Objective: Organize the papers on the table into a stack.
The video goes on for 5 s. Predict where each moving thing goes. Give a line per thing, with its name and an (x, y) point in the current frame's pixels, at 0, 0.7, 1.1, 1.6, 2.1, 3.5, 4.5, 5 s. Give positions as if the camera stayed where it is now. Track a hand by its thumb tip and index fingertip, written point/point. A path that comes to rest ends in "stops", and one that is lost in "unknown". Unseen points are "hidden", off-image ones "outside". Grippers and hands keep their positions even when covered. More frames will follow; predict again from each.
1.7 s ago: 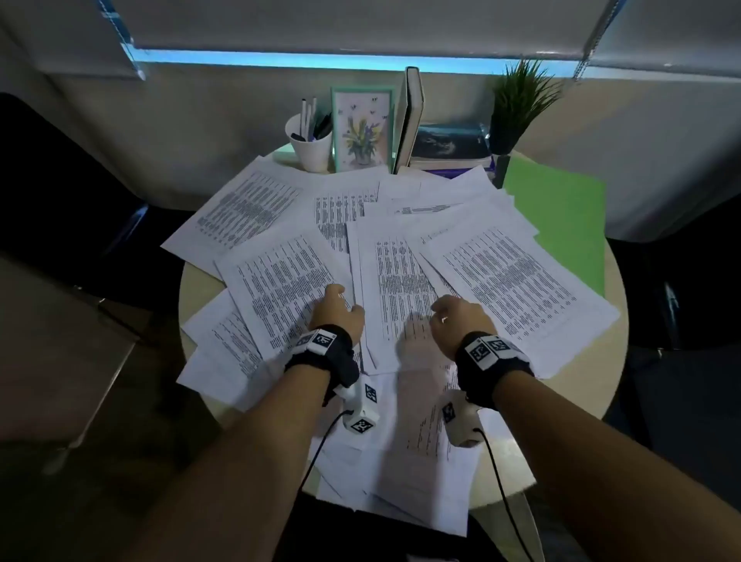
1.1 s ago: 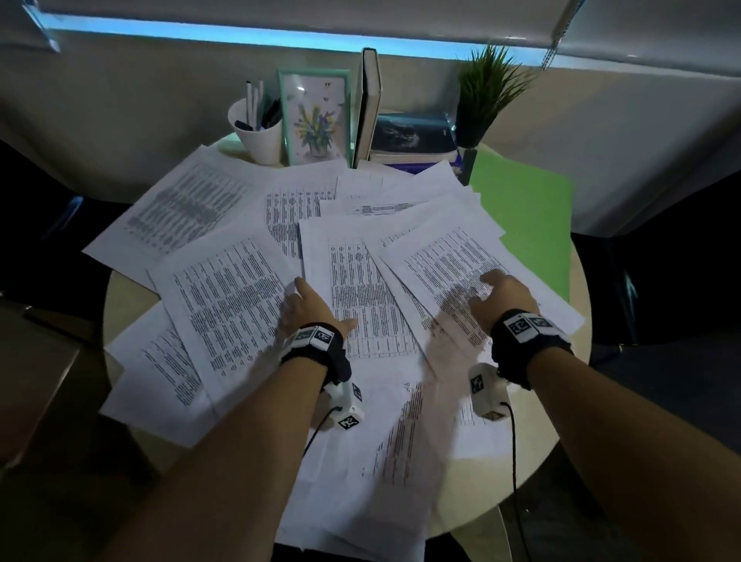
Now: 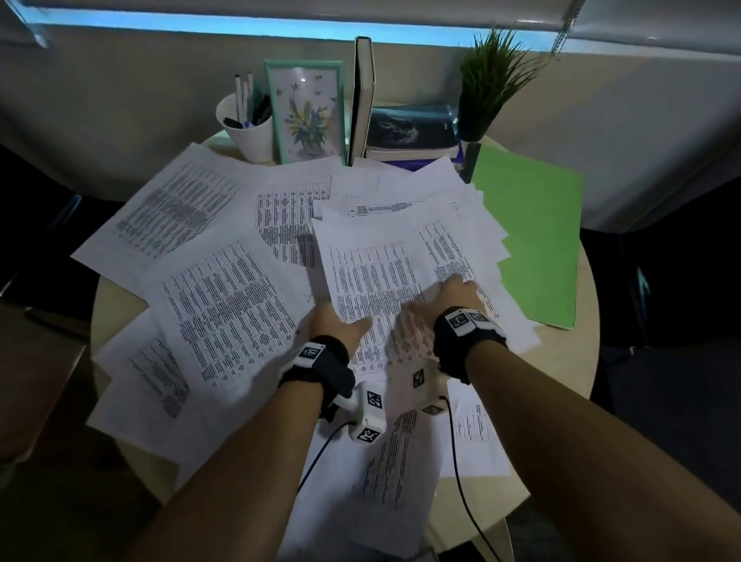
stack of printed papers: (394, 295) (372, 305) (371, 301) (364, 253) (370, 195) (395, 166) (429, 228) (489, 337)
left hand: (369, 315)/(334, 303) (345, 322)/(311, 307) (351, 312)/(323, 302) (342, 288)/(323, 283) (345, 255)/(326, 252) (334, 215)/(339, 234) (371, 258)/(365, 243) (440, 342)/(429, 330)
right hand: (408, 303)/(447, 286) (451, 291)/(480, 289) (422, 295)/(439, 297) (411, 267)/(422, 261) (413, 245)/(419, 234) (452, 208)/(459, 188) (484, 257)/(500, 245) (549, 347)/(560, 330)

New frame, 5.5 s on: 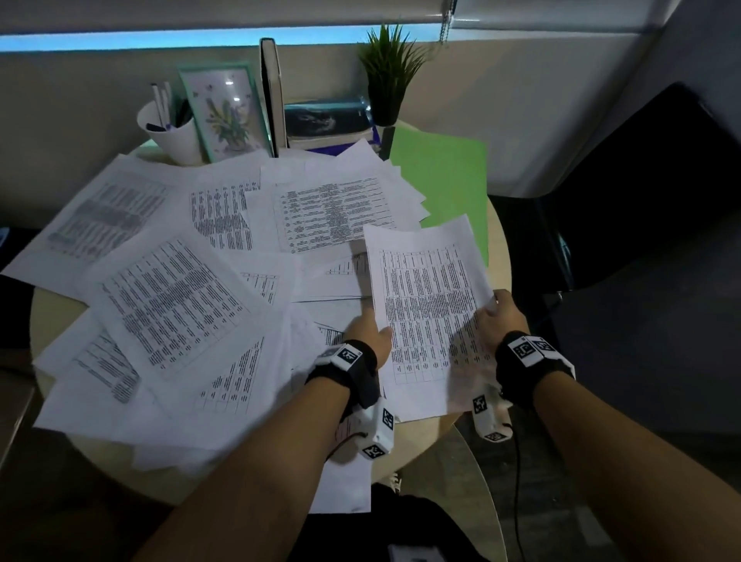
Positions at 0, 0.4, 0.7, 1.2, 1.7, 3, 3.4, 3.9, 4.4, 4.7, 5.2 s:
stack of printed papers: (171, 301) (171, 301) (171, 301) (171, 301) (186, 298) (267, 274) (251, 194) (256, 198) (267, 202) (254, 158) (263, 176)
left hand: (388, 325)/(368, 312) (386, 332)/(371, 324) (384, 333)/(363, 325) (321, 298)/(305, 300) (171, 331)/(99, 331) (195, 275)/(193, 278) (174, 205)/(166, 192) (185, 223)/(172, 214) (190, 215)/(160, 200) (183, 191)/(150, 163) (199, 220)/(176, 187)
right hand: (486, 311)/(488, 301) (481, 313)/(486, 310) (472, 319)/(483, 304) (396, 276)/(400, 260) (291, 308)/(306, 319) (288, 278)/(335, 256) (284, 210)/(292, 199) (287, 220)/(293, 204) (290, 217)/(300, 201) (279, 185)/(283, 179) (284, 200)/(291, 193)

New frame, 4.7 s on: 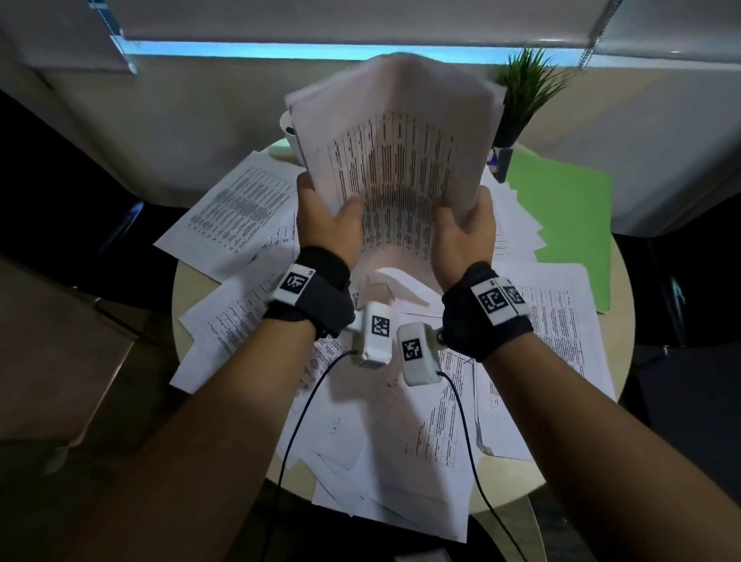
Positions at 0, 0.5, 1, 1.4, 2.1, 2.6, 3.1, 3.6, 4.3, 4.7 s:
stack of printed papers: (396, 172) (399, 187) (410, 172) (418, 190) (535, 307) (534, 356) (532, 361) (603, 238) (634, 237) (603, 273)
left hand: (351, 199)/(327, 171) (354, 226)/(340, 194) (359, 200)/(346, 182) (379, 219)/(360, 203) (484, 293)/(464, 282) (483, 341)/(464, 325) (489, 334)/(474, 331) (518, 235)/(514, 222) (555, 253)/(542, 253) (538, 266)/(519, 246)
right hand: (442, 205)/(450, 199) (440, 219)/(450, 213) (439, 211)/(449, 198) (457, 220)/(459, 207) (595, 300)/(603, 285) (607, 342)/(607, 339) (582, 348)/(590, 344) (645, 253)/(662, 242) (656, 268)/(684, 251) (648, 282)/(673, 270)

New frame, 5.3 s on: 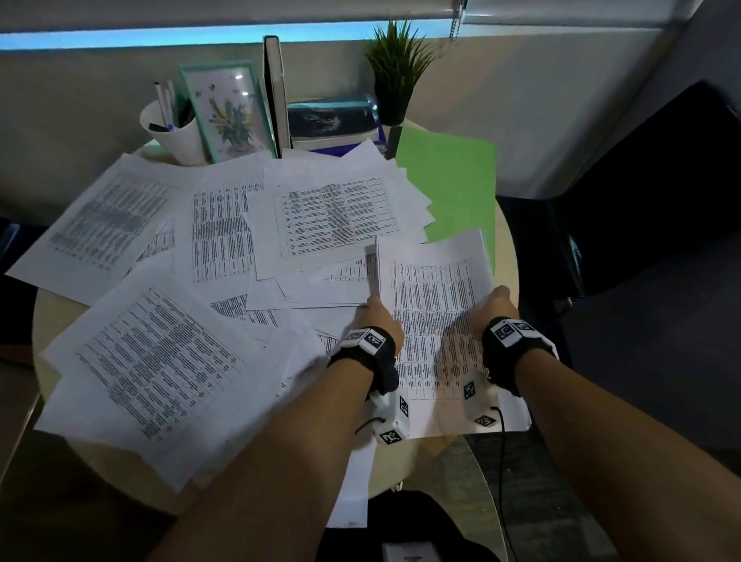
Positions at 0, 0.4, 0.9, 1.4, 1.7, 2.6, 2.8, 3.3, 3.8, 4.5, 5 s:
stack of printed papers: (438, 328) (430, 330) (412, 336) stops
stack of printed papers: (156, 362) (156, 362) (156, 362) (175, 355) (193, 345) (270, 297) (288, 318) (276, 339) (266, 329) (219, 224) (247, 195)
left hand: (396, 321)/(373, 307) (384, 310)/(360, 300) (218, 297)/(203, 288) (98, 395)/(44, 412) (113, 361)/(68, 353) (145, 337)/(153, 351) (188, 332)/(182, 341) (209, 343)/(185, 333) (202, 334)/(198, 350) (117, 221)/(122, 216) (159, 209)/(156, 198)
right hand: (476, 315)/(495, 299) (473, 298)/(498, 285) (300, 277)/(310, 254) (189, 350)/(208, 311) (204, 352)/(220, 319) (276, 314)/(290, 306) (308, 328)/(317, 312) (284, 334)/(314, 323) (272, 322)/(298, 310) (232, 257)/(245, 231) (264, 226)/(266, 206)

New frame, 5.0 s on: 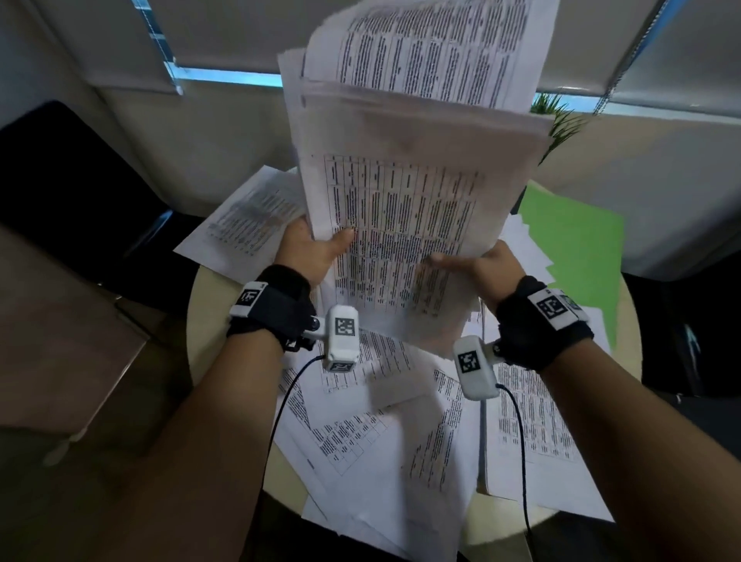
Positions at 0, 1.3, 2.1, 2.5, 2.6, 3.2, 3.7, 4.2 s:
stack of printed papers: (403, 226) (407, 238) (407, 246) (400, 242) (402, 248) (405, 256) (410, 230) (416, 229)
left hand: (352, 228)/(347, 218) (348, 251)/(346, 253) (370, 245)/(344, 219) (358, 235)/(350, 236) (360, 240)/(334, 220) (381, 238)/(347, 247) (374, 240)/(361, 233) (373, 226)/(357, 206)
right hand: (433, 258)/(436, 241) (438, 268)/(443, 250) (443, 264)/(446, 248) (439, 261)/(440, 254) (439, 266)/(439, 260) (445, 246)/(448, 246) (444, 240)/(454, 230) (446, 227)/(455, 213)

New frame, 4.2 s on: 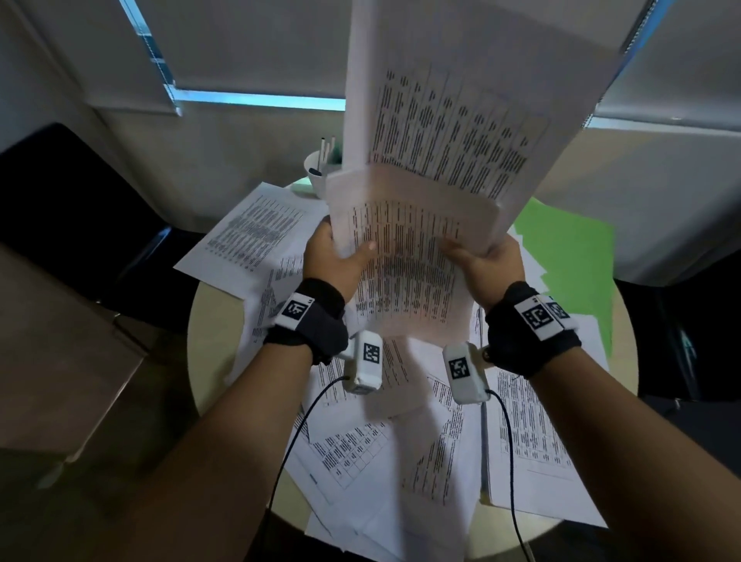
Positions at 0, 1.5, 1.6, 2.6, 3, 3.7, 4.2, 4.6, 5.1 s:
stack of printed papers: (413, 243) (426, 253) (427, 252) (417, 262) (428, 212) (429, 237) (440, 208) (434, 273) (535, 343)
left hand: (372, 241)/(356, 222) (382, 260)/(368, 237) (384, 255)/(374, 240) (369, 237)/(353, 221) (353, 174)/(342, 152) (370, 206)/(357, 176) (373, 203)/(365, 174) (381, 271)/(376, 262) (486, 305)/(466, 289)
right hand: (442, 241)/(451, 227) (471, 250)/(476, 239) (470, 249)/(477, 242) (464, 250)/(478, 237) (493, 194)/(495, 177) (480, 233)/(482, 219) (495, 221)/(495, 212) (474, 296)/(485, 277) (586, 321)/(602, 305)

